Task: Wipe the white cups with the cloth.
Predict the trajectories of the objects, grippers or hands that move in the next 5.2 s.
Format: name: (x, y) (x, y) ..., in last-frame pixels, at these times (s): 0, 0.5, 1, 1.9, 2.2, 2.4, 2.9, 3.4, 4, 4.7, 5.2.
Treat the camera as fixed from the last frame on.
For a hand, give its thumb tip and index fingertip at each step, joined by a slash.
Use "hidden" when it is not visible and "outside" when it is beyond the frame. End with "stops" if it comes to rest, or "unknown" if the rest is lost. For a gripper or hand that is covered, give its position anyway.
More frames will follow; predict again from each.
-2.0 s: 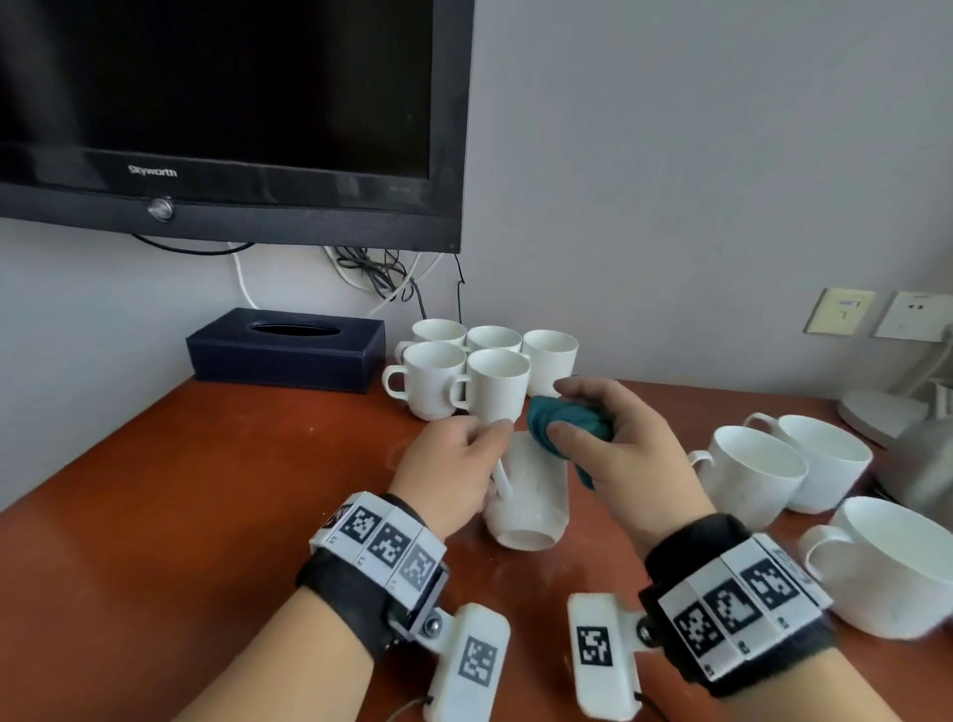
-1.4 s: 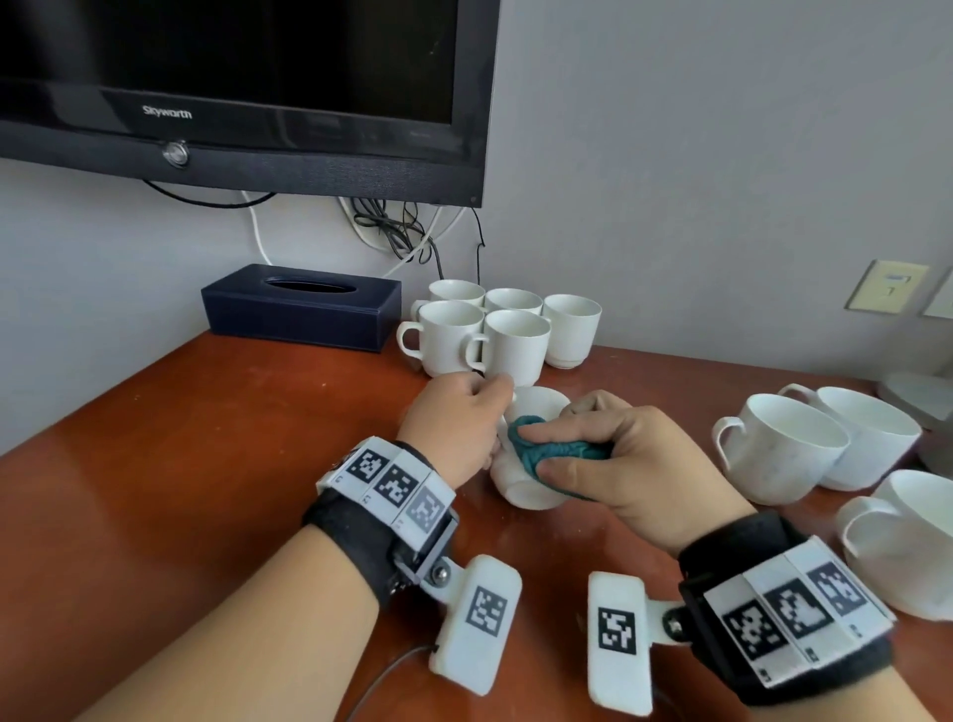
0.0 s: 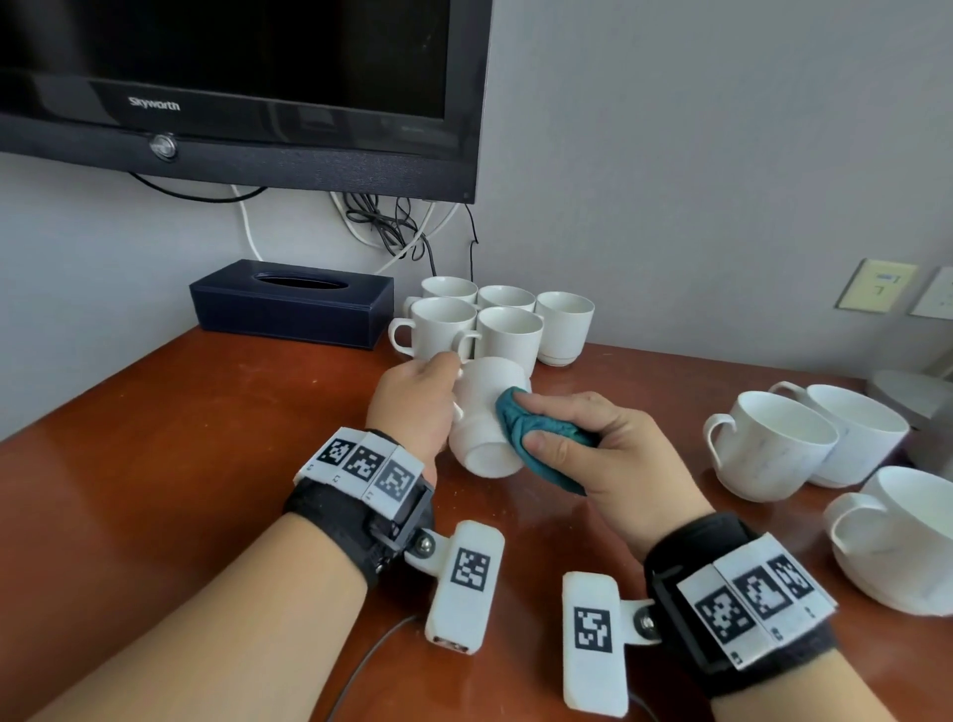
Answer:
white cup: (487, 417) (517, 453) (519, 461) (505, 419) (508, 411) (523, 419) (524, 419) (497, 388) (491, 376) (524, 412) (541, 420)
teal cloth: (539, 436) (570, 415) (548, 426) (561, 418) (564, 418) (583, 420) (584, 420) (566, 438) (567, 450) (597, 440) (605, 449)
left hand: (457, 360)/(467, 390) (506, 373)/(497, 405) (516, 370)/(509, 408) (478, 343)/(476, 372) (482, 344)/(485, 373) (497, 352)/(499, 383) (494, 348)/(503, 367) (451, 335)/(467, 358) (440, 336)/(453, 343) (503, 372)/(527, 387) (556, 476)/(559, 358)
right hand: (528, 441)/(521, 400) (556, 401)/(557, 363) (532, 420)/(534, 379) (553, 401)/(553, 368) (562, 394)/(563, 363) (584, 383)/(576, 362) (589, 382)/(574, 374) (566, 392)/(548, 395) (560, 390)/(540, 413) (596, 368)/(569, 399) (604, 368)/(574, 401)

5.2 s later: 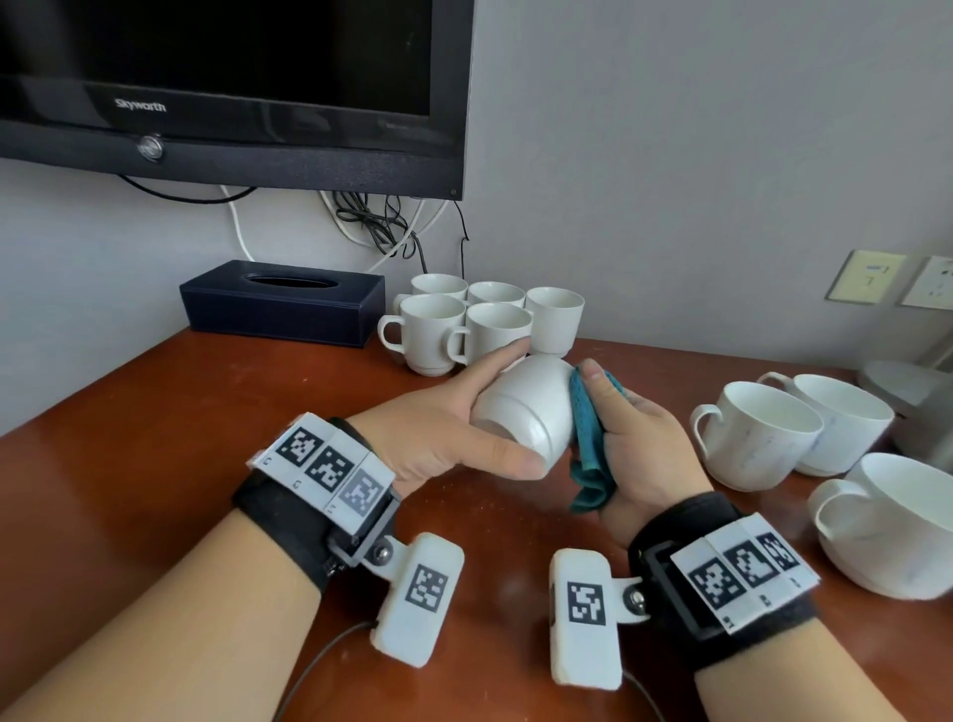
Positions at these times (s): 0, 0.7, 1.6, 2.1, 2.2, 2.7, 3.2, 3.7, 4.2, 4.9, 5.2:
white cup: (526, 412) (508, 383) (499, 380) (514, 360) (496, 346) (519, 372) (536, 390) (510, 371) (514, 394) (524, 394) (521, 390)
teal cloth: (590, 441) (575, 421) (565, 424) (579, 432) (570, 443) (578, 448) (591, 446) (573, 446) (572, 436) (592, 448) (592, 441)
left hand: (539, 467)/(543, 351) (552, 422)/(491, 340) (548, 426)/(487, 339) (550, 413)/(480, 311) (540, 399)/(463, 305) (549, 430)/(491, 319) (567, 454)/(513, 334) (550, 426)/(491, 338) (550, 450)/(508, 346) (543, 461)/(516, 341) (543, 450)/(501, 329)
right hand: (587, 360)/(559, 394) (564, 367)/(545, 335) (564, 359)/(541, 327) (582, 357)/(548, 391) (569, 363)/(537, 403) (578, 362)/(549, 418) (594, 356)/(562, 413) (578, 360)/(551, 415) (577, 359)/(541, 399) (590, 363)/(568, 406) (595, 357)/(560, 398)

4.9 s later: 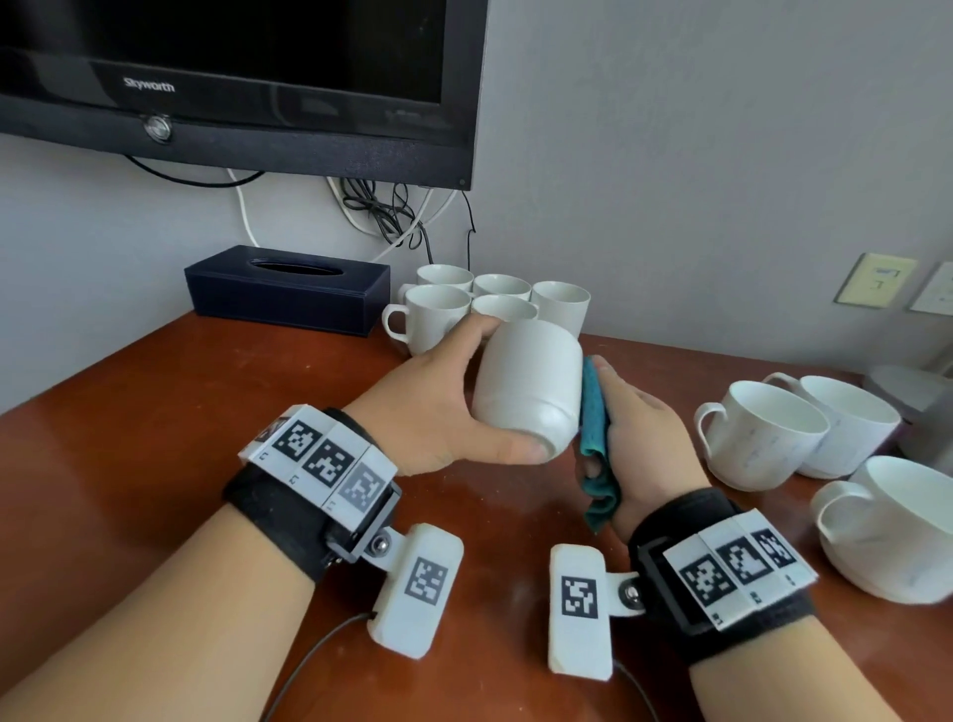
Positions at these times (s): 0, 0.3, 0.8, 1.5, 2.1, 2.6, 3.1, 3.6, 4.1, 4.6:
white cup: (529, 386) (525, 381) (498, 343) (539, 382) (521, 369) (522, 379) (503, 371) (510, 396) (507, 398) (515, 403)
teal cloth: (596, 442) (596, 435) (568, 431) (612, 423) (593, 419) (589, 419) (579, 417) (599, 428) (608, 405) (594, 441)
left hand: (547, 453)/(523, 332) (547, 442)/(508, 320) (538, 396)/(463, 306) (562, 441)/(529, 325) (560, 412)/(509, 323) (552, 422)/(506, 328) (534, 412)/(484, 330) (530, 450)/(504, 337) (510, 458)/(504, 342) (509, 468)/(508, 350)
right hand: (596, 357)/(572, 400) (601, 351)/(565, 391) (572, 355)/(548, 410) (611, 347)/(575, 372) (592, 348)/(557, 370) (584, 352)/(561, 403) (585, 351)/(576, 406) (585, 377)/(563, 394) (616, 345)/(576, 353) (578, 367)/(552, 396)

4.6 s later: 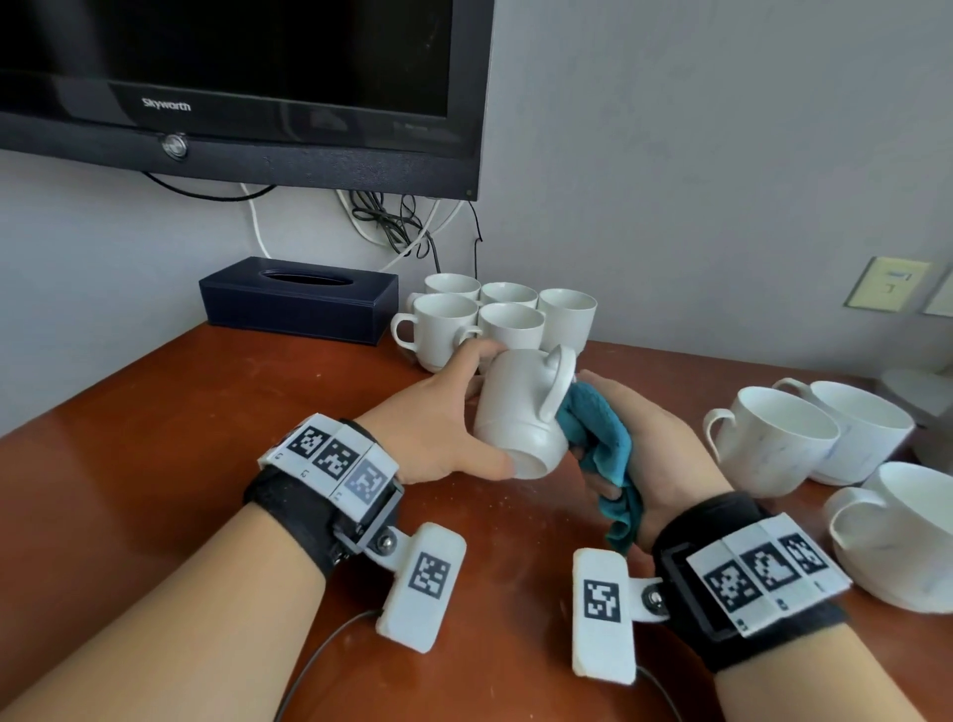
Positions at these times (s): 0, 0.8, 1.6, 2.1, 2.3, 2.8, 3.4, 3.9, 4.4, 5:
white cup: (523, 411) (553, 416) (552, 390) (581, 362) (583, 356) (575, 351) stops
teal cloth: (602, 448) (595, 452) (569, 462) (593, 431) (593, 426) (584, 424) (630, 410) (951, 410) outside (940, 394)
white cup: (774, 441) (774, 441) (774, 441) (774, 441) (774, 441) (774, 441) (774, 441) (774, 441) (773, 443) (729, 466)
left hand: (517, 475)/(516, 358) (525, 445)/(515, 395) (502, 412)/(507, 408) (552, 398)/(557, 376) (557, 394)/(561, 373) (552, 386)/(551, 358) (551, 390)/(556, 364) (736, 455)/(691, 391) (748, 452)/(711, 403) (687, 397)/(675, 429)
right hand: (585, 374)/(559, 404) (573, 387)/(592, 413) (558, 397)/(562, 371) (585, 374)/(589, 370) (583, 370)/(588, 364) (570, 366)/(590, 350) (620, 353)/(621, 393) (944, 340)/(926, 366) outside outside/(906, 309)

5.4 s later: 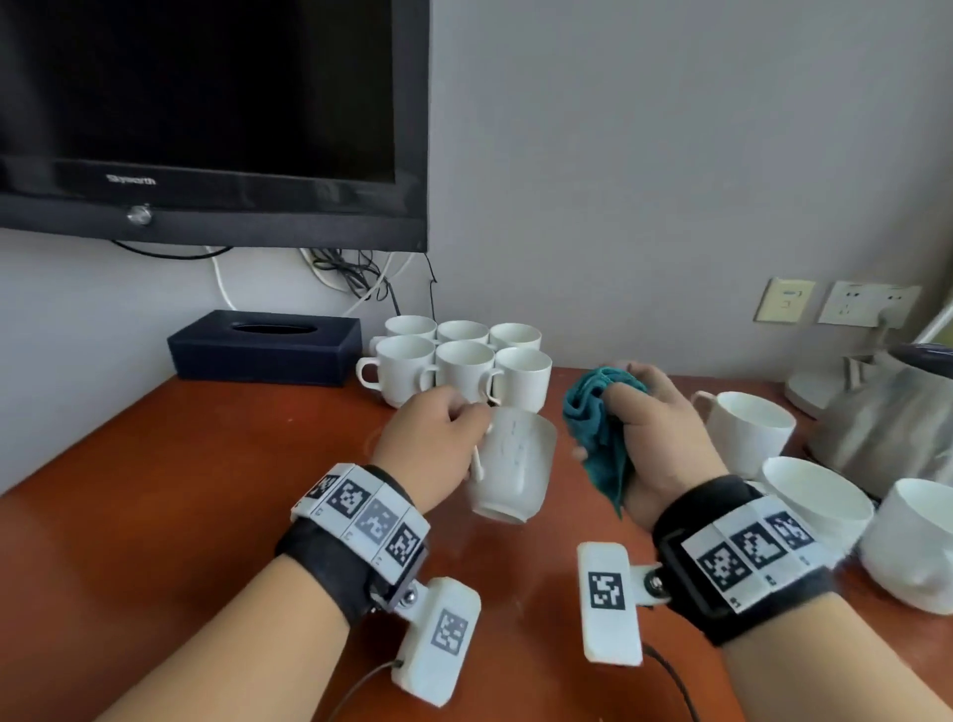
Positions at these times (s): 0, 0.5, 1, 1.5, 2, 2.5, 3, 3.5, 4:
teal cloth: (600, 426) (562, 434) (546, 428) (508, 471) (527, 453) (523, 456) (510, 480) (528, 452) (500, 483)
white cup: (512, 464) (492, 468) (500, 469) (478, 464) (488, 468) (481, 464) (471, 453) (489, 472) (468, 451)
left hand: (483, 405)/(478, 434) (474, 415)/(466, 440) (493, 415)/(477, 443) (472, 399)/(460, 433) (490, 406)/(469, 439) (485, 404)/(463, 438) (454, 393)/(451, 425) (502, 421)/(477, 445) (452, 400)/(449, 425)
right hand: (601, 404)/(597, 374) (564, 430)/(545, 411) (545, 417)/(550, 397) (497, 463)/(495, 445) (513, 438)/(513, 419) (512, 441)/(514, 422) (493, 475)/(490, 453) (517, 428)/(517, 404) (488, 476)/(485, 456)

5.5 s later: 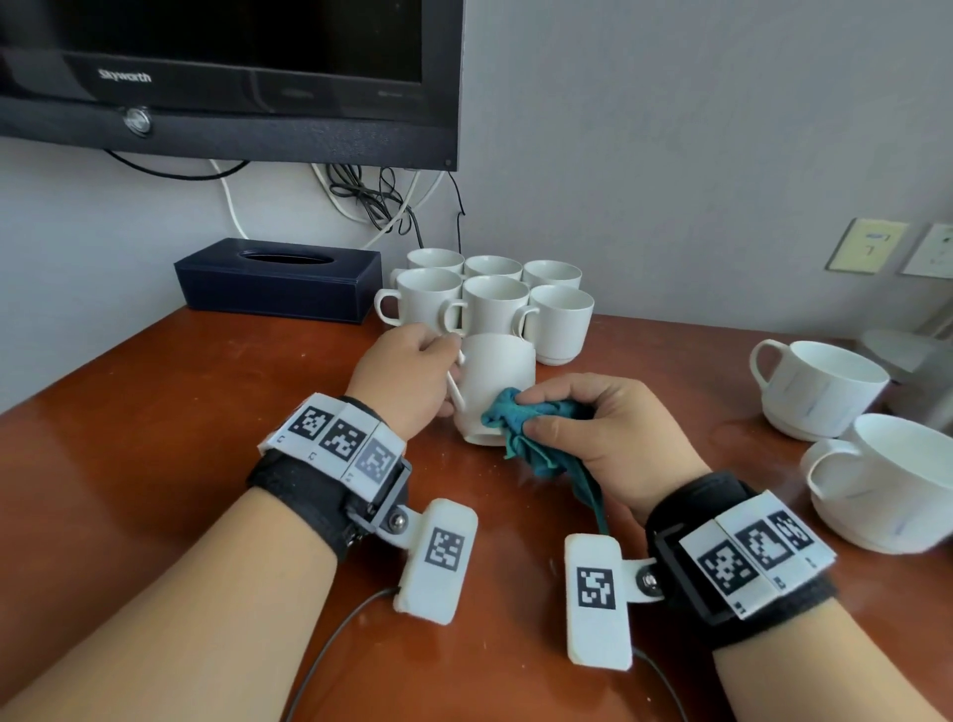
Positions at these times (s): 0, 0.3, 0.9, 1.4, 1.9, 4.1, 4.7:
teal cloth: (539, 433) (572, 389) (547, 430) (560, 420) (580, 405) (578, 415) (569, 389)
white cup: (494, 387) (513, 399) (502, 388) (502, 390) (509, 403) (512, 345) (515, 381)
left hand: (453, 330)/(462, 360) (471, 342)/(479, 364) (455, 342)/(463, 366) (453, 344)/(462, 363) (462, 348)/(468, 369) (452, 319)/(456, 341) (478, 337)/(474, 361)
right hand: (530, 422)/(523, 404) (569, 373)/(567, 350) (536, 418)/(534, 399) (552, 404)/(556, 396) (587, 372)/(569, 372) (564, 385)/(553, 391) (566, 377)/(560, 335)

